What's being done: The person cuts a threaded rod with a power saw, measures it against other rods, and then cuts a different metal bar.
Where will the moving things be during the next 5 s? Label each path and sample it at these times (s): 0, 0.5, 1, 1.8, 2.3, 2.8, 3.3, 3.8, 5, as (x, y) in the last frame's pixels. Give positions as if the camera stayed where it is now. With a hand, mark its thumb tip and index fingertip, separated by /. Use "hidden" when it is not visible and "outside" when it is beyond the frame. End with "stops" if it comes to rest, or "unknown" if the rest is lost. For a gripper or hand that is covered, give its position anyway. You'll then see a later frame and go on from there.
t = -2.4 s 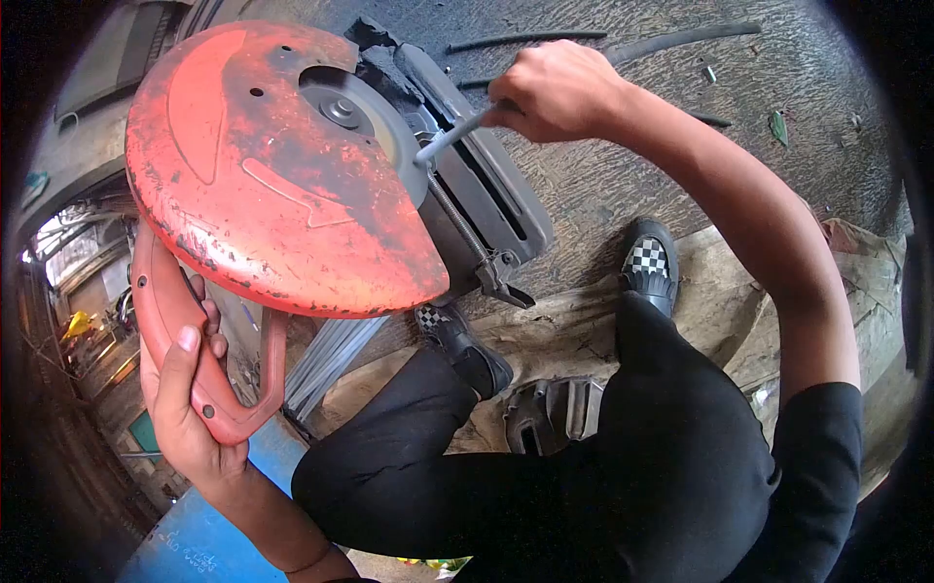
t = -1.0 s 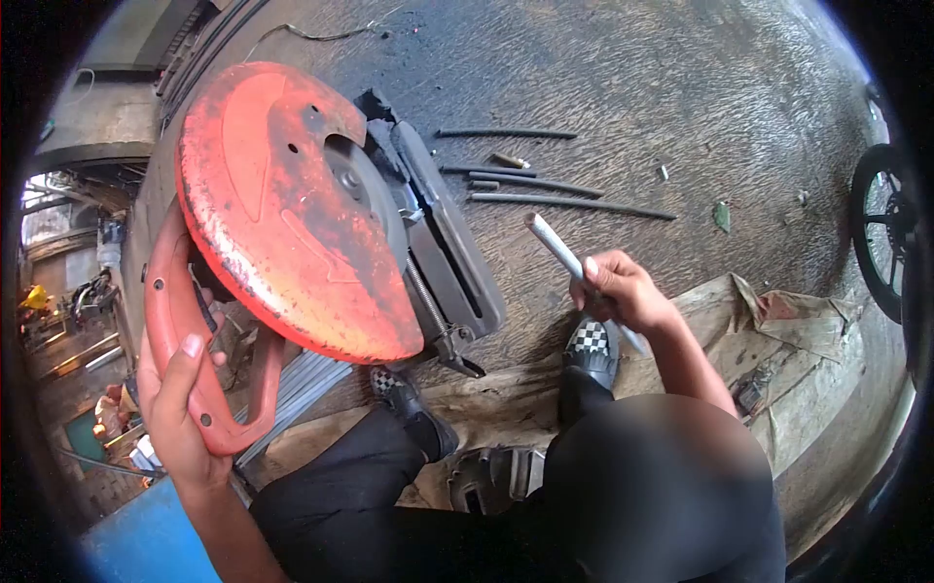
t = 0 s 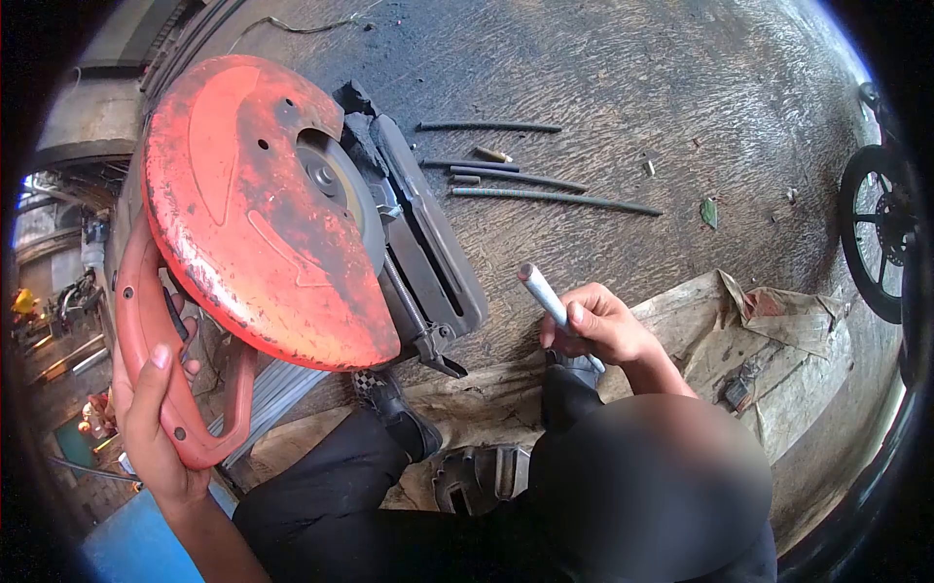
silver threaded rod: (572, 325) (553, 316) (543, 312) (498, 273) (506, 266) (535, 201) (539, 199) (517, 202) (541, 200)
right hand: (575, 304)/(554, 348) (543, 318)/(542, 332) (526, 312)/(539, 318) (462, 265)/(471, 272) (459, 262)/(462, 260) (507, 195)/(506, 166) (604, 210)/(605, 201) (521, 225)/(527, 213) (557, 217)/(557, 218)

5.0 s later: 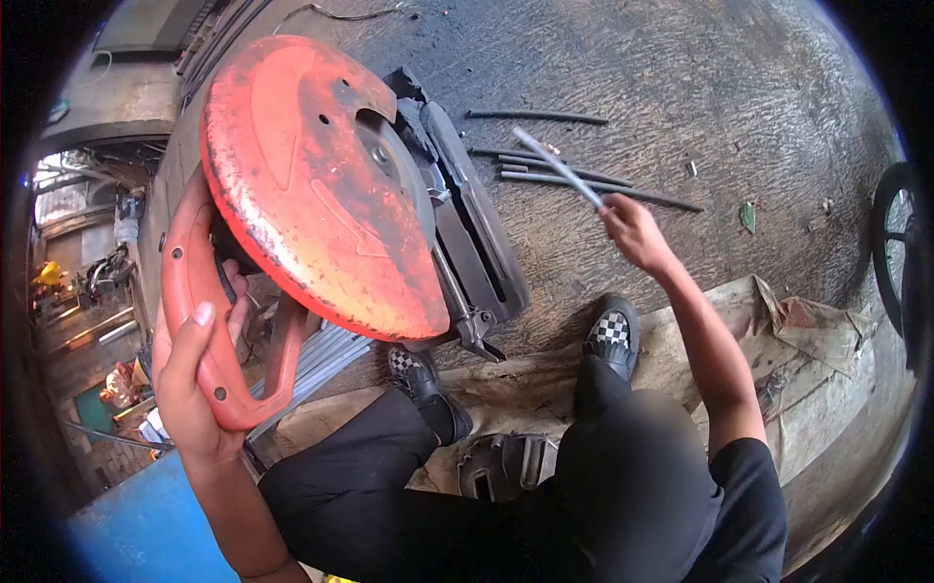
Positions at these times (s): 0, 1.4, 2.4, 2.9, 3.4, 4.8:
silver threaded rod: (588, 192) (527, 266) (525, 255) (516, 267) stops
right hand: (603, 209)/(603, 211) (518, 273)/(511, 255) (522, 251)/(510, 266) (506, 268)/(503, 274) (510, 271)/(503, 249) (502, 266)/(495, 260)

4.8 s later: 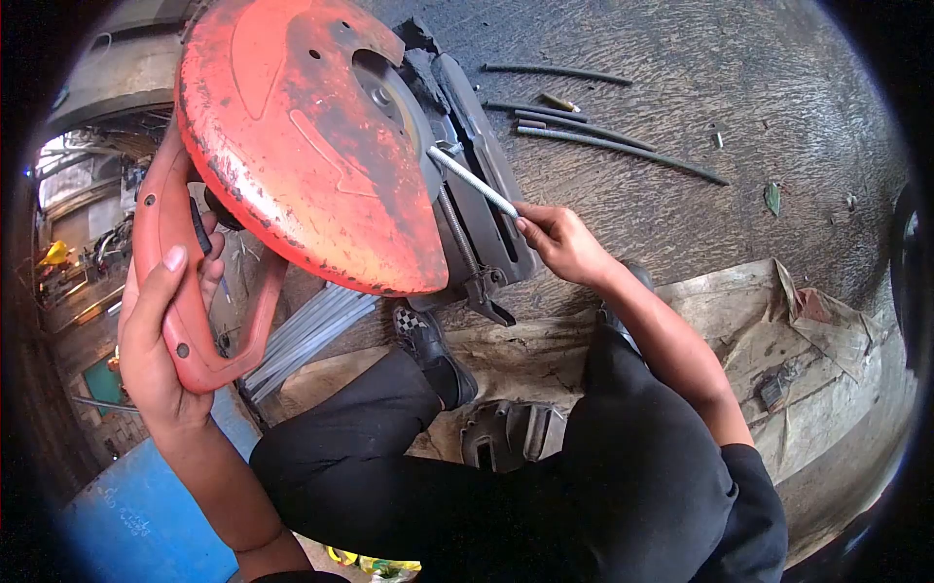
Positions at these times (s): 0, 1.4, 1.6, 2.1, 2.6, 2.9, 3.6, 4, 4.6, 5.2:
silver threaded rod: (530, 223) (532, 226) (533, 225) (533, 218) (543, 211) (530, 219) (533, 217) (558, 215) (531, 225) (529, 216)
right hand: (516, 222)/(508, 216) (521, 226)/(523, 236) (523, 227)/(528, 228) (526, 228)/(521, 204) (534, 209)/(533, 222) (520, 220)/(525, 232) (524, 226)/(516, 203) (537, 203)/(532, 180) (518, 223)/(526, 229) (521, 227)/(514, 201)

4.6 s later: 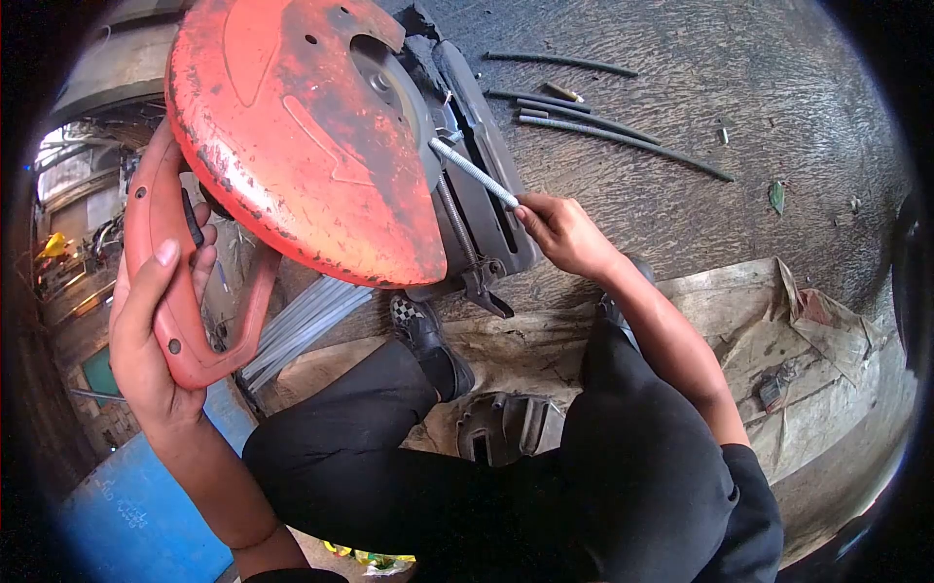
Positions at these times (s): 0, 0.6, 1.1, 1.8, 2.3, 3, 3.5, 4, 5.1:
silver threaded rod: (531, 216) (530, 207) (542, 207) (530, 211) (529, 208) (524, 218) (565, 174) (592, 81) (604, 100)
right hand: (518, 213)/(526, 220) (521, 218)/(515, 190) (533, 206)/(528, 206) (520, 217)/(511, 195) (529, 222)/(516, 189) (513, 217)/(507, 212) (545, 182)/(545, 167) (523, 112)/(534, 100) (537, 113)/(549, 105)

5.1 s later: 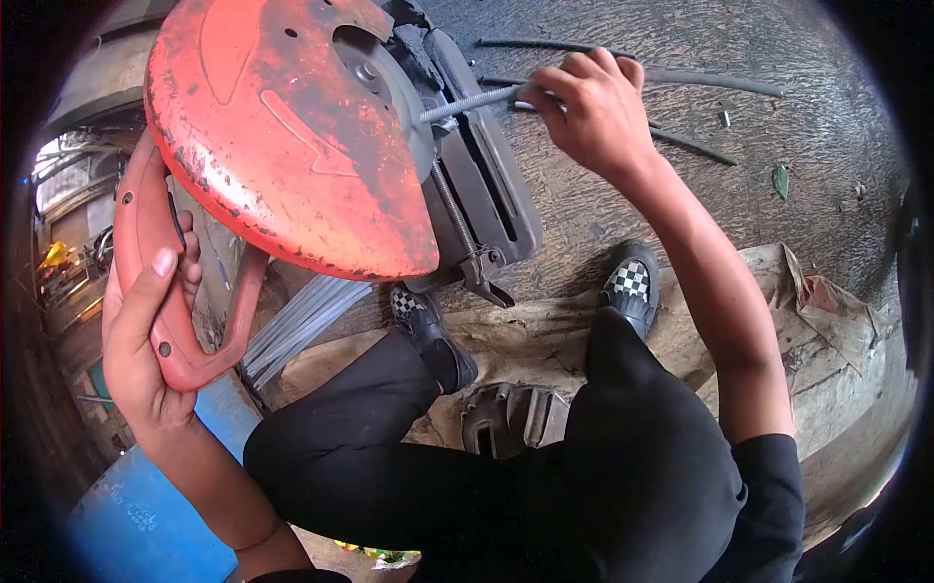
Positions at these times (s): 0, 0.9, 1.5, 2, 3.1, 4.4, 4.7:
silver threaded rod: (598, 80) (593, 72) (596, 84) (590, 61) (762, 404) hidden outside
red chop saw: (286, 133) (286, 132) (286, 129) (286, 130) (172, 198) stops
left hand: (161, 258)/(164, 220) (156, 243)/(155, 214) (160, 247)/(167, 211) (149, 242)/(156, 205) (116, 430)/(49, 363) unknown
right hand: (529, 96)/(542, 88) (518, 96)/(526, 86) (527, 106)/(541, 100) (516, 92)/(522, 82) (875, 421)/(663, 350) unknown

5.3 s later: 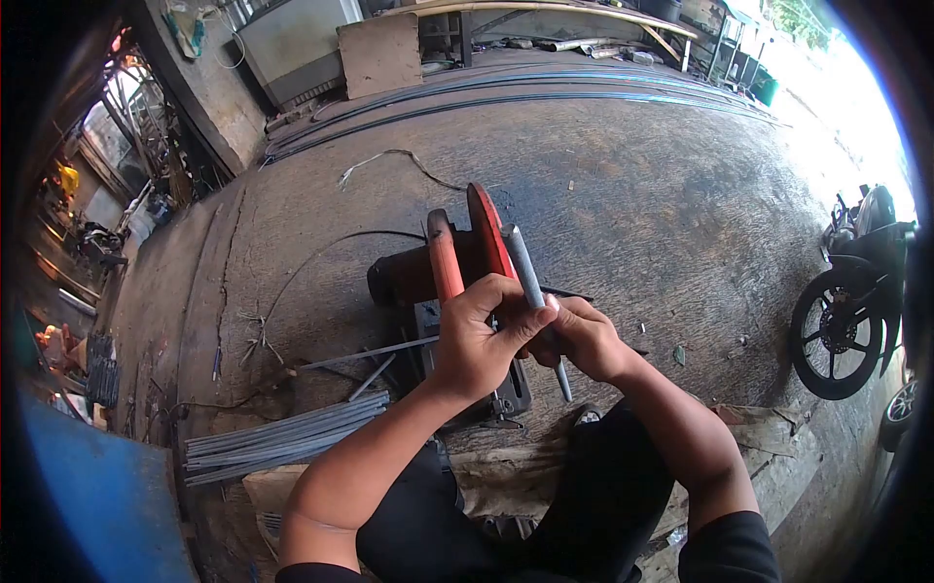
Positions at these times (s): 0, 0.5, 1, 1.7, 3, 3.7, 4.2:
silver threaded rod: (543, 316) (561, 284) (588, 320) (573, 307) (567, 296) (579, 301) (567, 300)
red chop saw: (474, 255) (474, 255) (508, 267) (487, 276) stops
left hand: (548, 311)/(541, 306) (490, 264)/(472, 236) (465, 253)/(446, 248) (450, 252)/(427, 255) (450, 253)/(421, 254) (455, 253)/(428, 253) (450, 253)/(420, 255)
right hand: (552, 292)/(528, 340) (560, 260)/(543, 284) (565, 313)/(566, 319) (543, 311)/(548, 313) (545, 304)/(552, 299) (550, 312)/(557, 312) (545, 309)/(551, 306)

